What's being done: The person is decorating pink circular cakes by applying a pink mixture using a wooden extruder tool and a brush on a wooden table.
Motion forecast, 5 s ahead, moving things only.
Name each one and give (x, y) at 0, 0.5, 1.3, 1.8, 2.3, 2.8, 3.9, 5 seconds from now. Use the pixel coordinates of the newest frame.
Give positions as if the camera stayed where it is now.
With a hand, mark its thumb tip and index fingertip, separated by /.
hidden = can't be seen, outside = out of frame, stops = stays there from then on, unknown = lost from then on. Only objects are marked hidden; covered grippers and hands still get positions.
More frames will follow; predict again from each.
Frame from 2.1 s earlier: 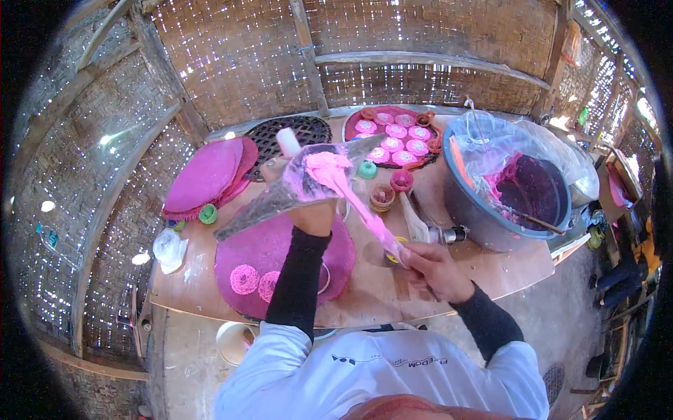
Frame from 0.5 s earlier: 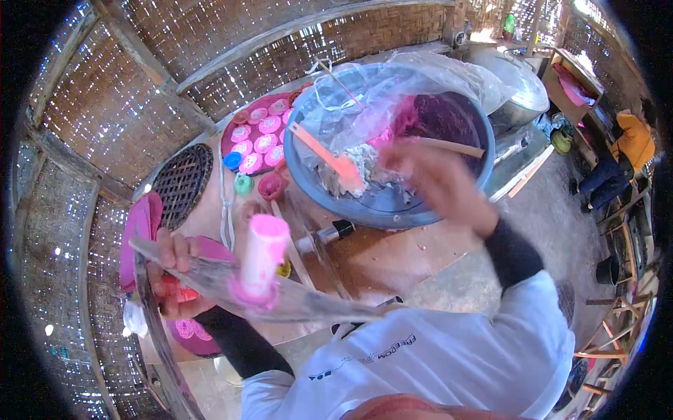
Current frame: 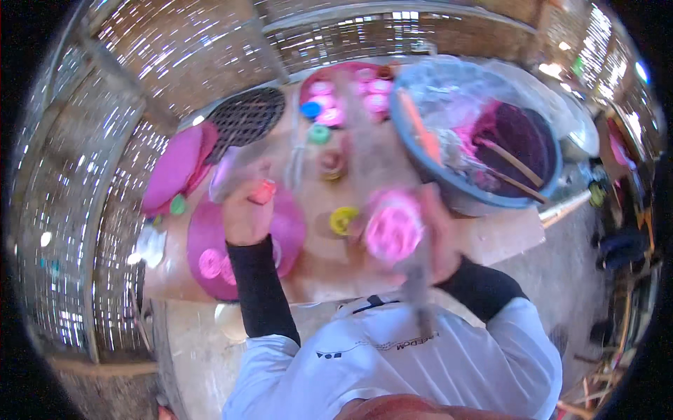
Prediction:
wooden extruder barrel with tapered handles: (237, 173) (240, 246) (294, 187) (285, 197) (272, 220) (213, 265) (230, 263) (187, 273)
wooden extruder plunger with white piston: (397, 226) (257, 207) (320, 155) (307, 170) (285, 196) (205, 238) (226, 244) (172, 255)
white ring mold: (271, 253) (271, 253) (271, 253) (271, 253) (271, 253) (271, 253) (271, 253) (258, 267)
left hand: (255, 191)/(257, 173) (273, 265)/(254, 241) (225, 298)/(208, 306) (235, 300)/(219, 304) (212, 274)/(201, 268) (139, 270)/(143, 234) (174, 265)/(184, 268) (198, 259)/(180, 255)
right hand: (428, 183)/(373, 201) (272, 255)/(265, 169) (345, 213)/(323, 215) (336, 214)/(322, 229) (314, 230)/(312, 226) (253, 226)/(271, 243) (254, 236)/(293, 229) (254, 273)/(236, 250)

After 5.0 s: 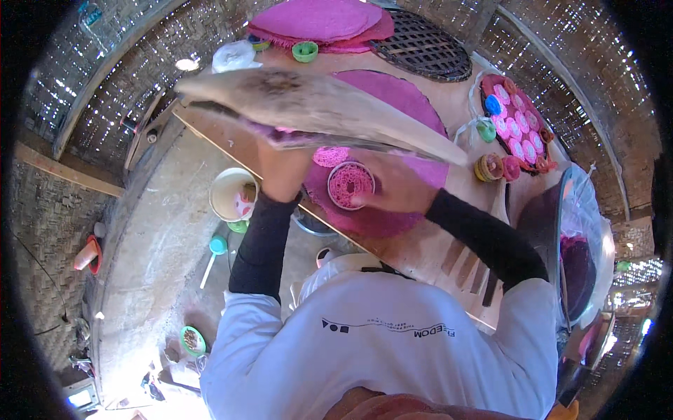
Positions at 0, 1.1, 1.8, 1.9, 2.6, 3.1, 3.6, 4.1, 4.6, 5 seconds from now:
wooden extruder barrel with tapered handles: (289, 136) (320, 185) (453, 200) (486, 215) (519, 224) (530, 238) (557, 252) (548, 239) (548, 220) (566, 202)
wooden extruder plunger with white piston: (289, 100) (341, 152) (590, 280) (619, 234) (553, 147) (551, 171) (570, 193) (562, 183) (569, 181) (580, 160)
wooden spatula coated in pink dough: (570, 281) (570, 281) (552, 260) (551, 259) (542, 250) (585, 246) (569, 246) (570, 250) (582, 264) (573, 234)
white ring mold: (351, 186) (394, 190) stops
left hand: (325, 135)/(298, 108) (370, 172)/(368, 138) (455, 238)/(473, 213) (490, 235)/(507, 212) (534, 192)/(539, 163) (545, 210)/(551, 179) (566, 227)/(574, 205) (556, 214)/(568, 190) (560, 204)/(564, 176) (568, 211)/(578, 192)
right hand: (361, 196)/(354, 155) (490, 143)/(491, 115) (648, 269)/(648, 263) unknown

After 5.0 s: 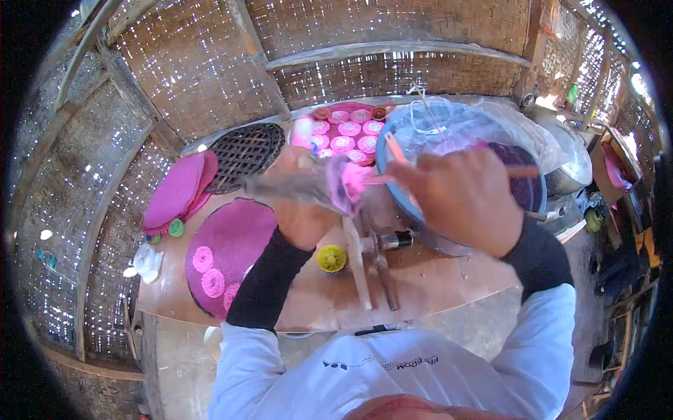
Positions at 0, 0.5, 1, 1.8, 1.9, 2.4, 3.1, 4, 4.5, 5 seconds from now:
wooden extruder barrel with tapered handles: (331, 186) (257, 189) (204, 190) (194, 213) (194, 232) (240, 288) (259, 250) (209, 287) (220, 294) (229, 286)
wooden extruder plunger with white piston: (302, 147) (234, 163) (251, 158) (317, 269) (336, 250) (230, 253) (277, 221) (209, 260) (215, 271) (222, 264)
wooden spatula coated in pink dough: (410, 177) (329, 190) (494, 168) (490, 198) stops
round tray lined with a pink mat: (240, 255) (240, 255) (240, 255) (240, 255) (240, 255) (240, 255) (242, 269) (236, 261) stops
left hand: (349, 185)/(334, 164) (276, 177)/(253, 168) (217, 189)/(207, 174) (199, 211)/(198, 192) (213, 233)/(205, 218) (264, 305)/(252, 281) (209, 306)/(191, 307) (130, 270)/(141, 231) (157, 286)/(166, 284) (170, 279)/(179, 281)
right hand: (426, 194)/(407, 173) (365, 235)/(361, 209) (503, 176)/(503, 175) (351, 239)/(295, 258) (353, 228)/(312, 230) (245, 291)/(229, 225) (307, 274)/(291, 278) (256, 273)/(267, 281) (249, 259)/(270, 274) (250, 252)/(279, 264)

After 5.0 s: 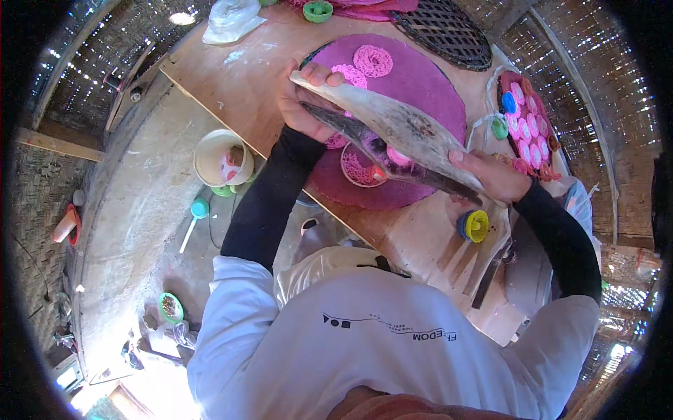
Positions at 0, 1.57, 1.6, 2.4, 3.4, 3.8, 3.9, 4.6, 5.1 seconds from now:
wooden extruder barrel with tapered handles: (384, 155) (272, 85) (269, 86) (306, 122) (464, 183) (550, 210) (543, 220) (501, 213) (507, 206)
wooden extruder plunger with white piston: (405, 126) (288, 44) (284, 45) (318, 72) (577, 209) (579, 161) (573, 171) (533, 160) (532, 167)
wooden spatula coated in pink dough: (552, 295) (552, 295) (552, 295) (552, 295) (552, 295) (554, 297) (545, 289) (572, 270) (567, 274)
white ring mold: (364, 164) (364, 159) (364, 159) (388, 116) stops
left hand: (285, 62)/(302, 77) (321, 88)/(303, 64) (316, 90)/(299, 66) (358, 111)/(342, 82) (493, 199)/(495, 178) (580, 182)/(573, 146) (567, 195)/(568, 166) (526, 173)/(534, 161) (525, 177)/(533, 163)
right hand: (452, 154)/(445, 185) (363, 185)/(375, 122) (364, 185)/(376, 122) (487, 80)/(473, 51) (611, 255)/(608, 251) (556, 270)/(561, 271) (542, 280)/(549, 278) (564, 263)/(563, 265) (557, 271)/(556, 271)

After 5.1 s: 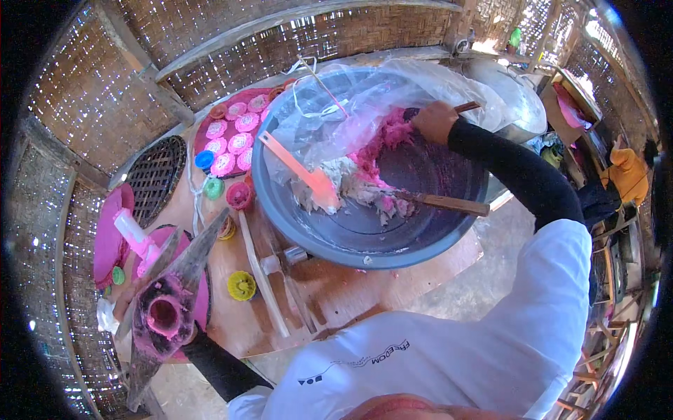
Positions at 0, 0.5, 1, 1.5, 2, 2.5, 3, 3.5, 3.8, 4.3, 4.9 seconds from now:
wooden extruder barrel with tapered handles: (163, 314) (197, 253) (187, 246) (153, 246) (95, 281) (101, 303) (145, 325) (154, 303) (129, 304) (148, 301) (155, 290)
wooden extruder plunger with white piston: (158, 262) (165, 228) (136, 227) (125, 239) (149, 260) (161, 326) (123, 298) (142, 274) (116, 279) (138, 283) (147, 271)
wooden spatula coated in pink dough: (431, 118) (398, 139) (257, 270) (199, 271) (409, 150) (413, 171) stops
left hand: (154, 284)/(136, 288) (194, 235)/(167, 234) (190, 234)/(159, 228) (167, 234)/(138, 229) (102, 270)/(101, 260) (106, 305)/(100, 288) (163, 331)/(148, 319) (172, 309)/(158, 294) (85, 311)/(82, 277) (105, 297)/(111, 294) (117, 284)/(122, 283)
right hand: (423, 132)/(425, 131) (423, 142)/(414, 138) (251, 284)/(239, 266) (225, 293)/(211, 276) (417, 146)/(419, 140) (165, 290)/(146, 322) (139, 331)/(118, 277) (164, 302)/(173, 290) (142, 268)/(161, 278) (155, 274)/(178, 284) (157, 265)/(187, 266)

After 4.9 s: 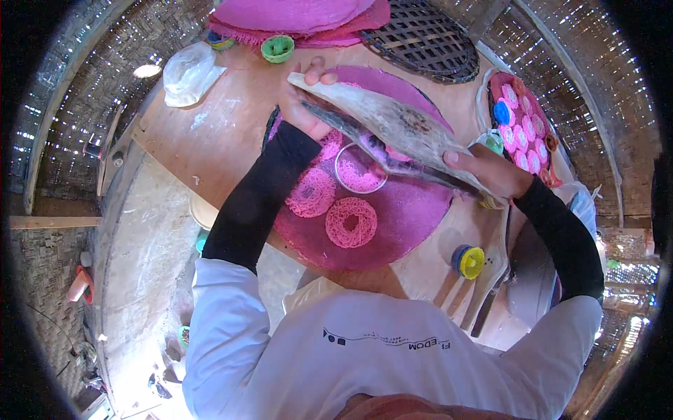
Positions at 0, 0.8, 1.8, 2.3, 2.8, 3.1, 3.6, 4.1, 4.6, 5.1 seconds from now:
wooden extruder barrel with tapered handles: (379, 152) (369, 158) (303, 111) (272, 127) (379, 206) (483, 258) (548, 318) (539, 296) (518, 321) (421, 261)
wooden extruder plunger with white piston: (402, 126) (389, 125) (324, 77) (292, 91) (411, 188) (517, 295) (619, 294) (585, 231) (556, 247) (473, 184)
wooden spatula coated in pink dough: (559, 295) (559, 295) (559, 295) (559, 295) (559, 295) (559, 295) (559, 295) (546, 299) (583, 289) (574, 269)
white ring mold: (361, 168) (361, 168) (362, 164) (412, 215) (407, 224) (407, 224) (407, 224) (407, 224) (407, 224) hidden
left hand: (292, 62)/(306, 70) (267, 65)/(300, 70) (340, 118)/(329, 87) (321, 135)/(304, 106) (437, 223)/(435, 200) (478, 282)/(499, 260) (547, 329)/(561, 303) (564, 255)/(588, 251) (544, 278)/(554, 273) (449, 213)/(454, 195)
right hand: (447, 156)/(446, 184) (438, 164)/(446, 195) (368, 196)/(361, 139) (407, 237)/(428, 175) (579, 203)/(563, 168) (592, 214)/(595, 187) unknown

